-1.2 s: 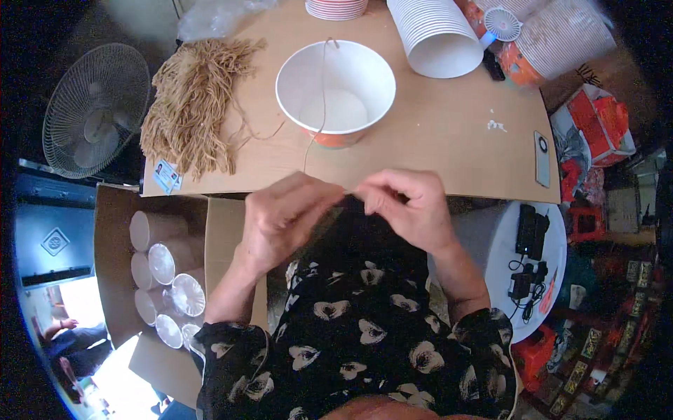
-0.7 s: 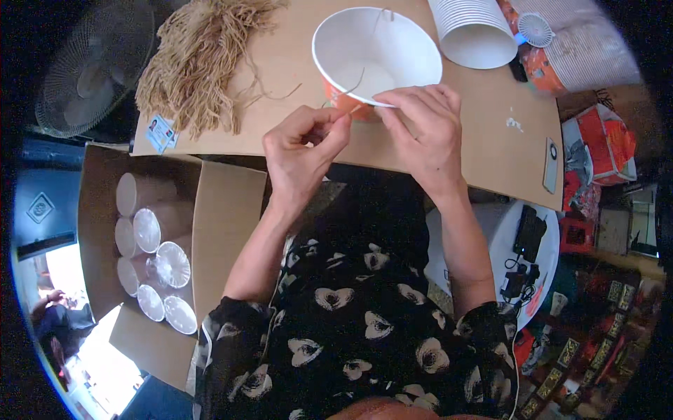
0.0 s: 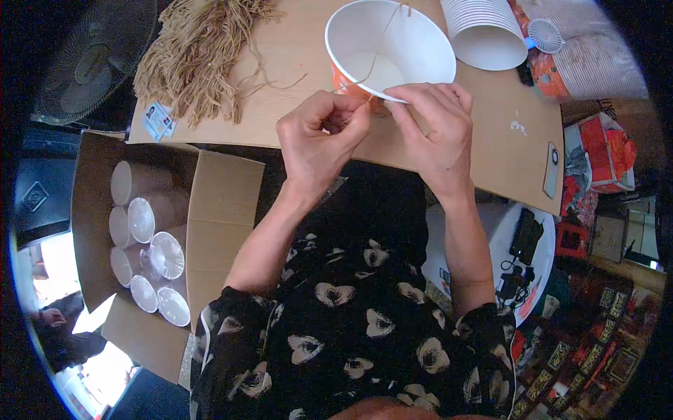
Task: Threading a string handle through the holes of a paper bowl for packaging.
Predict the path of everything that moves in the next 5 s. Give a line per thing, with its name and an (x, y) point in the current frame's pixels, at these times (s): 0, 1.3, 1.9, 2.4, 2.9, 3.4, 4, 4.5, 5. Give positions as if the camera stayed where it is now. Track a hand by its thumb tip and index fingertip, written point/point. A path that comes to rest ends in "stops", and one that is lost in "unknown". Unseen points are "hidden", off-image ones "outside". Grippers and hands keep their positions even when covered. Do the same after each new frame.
tan string handle: (365, 77) (363, 58) (402, 48) (400, 54) (398, 46) (388, 52) (392, 44) (387, 54) (406, 50)
left hand: (364, 109)/(358, 109) (347, 47)/(356, 32) (383, 53)/(387, 51) (384, 56)/(387, 51) (383, 64)/(384, 45) (373, 67)/(375, 51) (374, 56)/(372, 48) (371, 52)/(375, 48) (375, 61)/(375, 58)
right hand: (393, 105)/(395, 95) (388, 85)/(388, 82) (418, 49)/(415, 47) (413, 53)/(408, 55) (406, 41)/(400, 41) (392, 49)/(393, 55) (404, 37)/(393, 34) (382, 74)/(402, 61) (391, 71)/(399, 68)

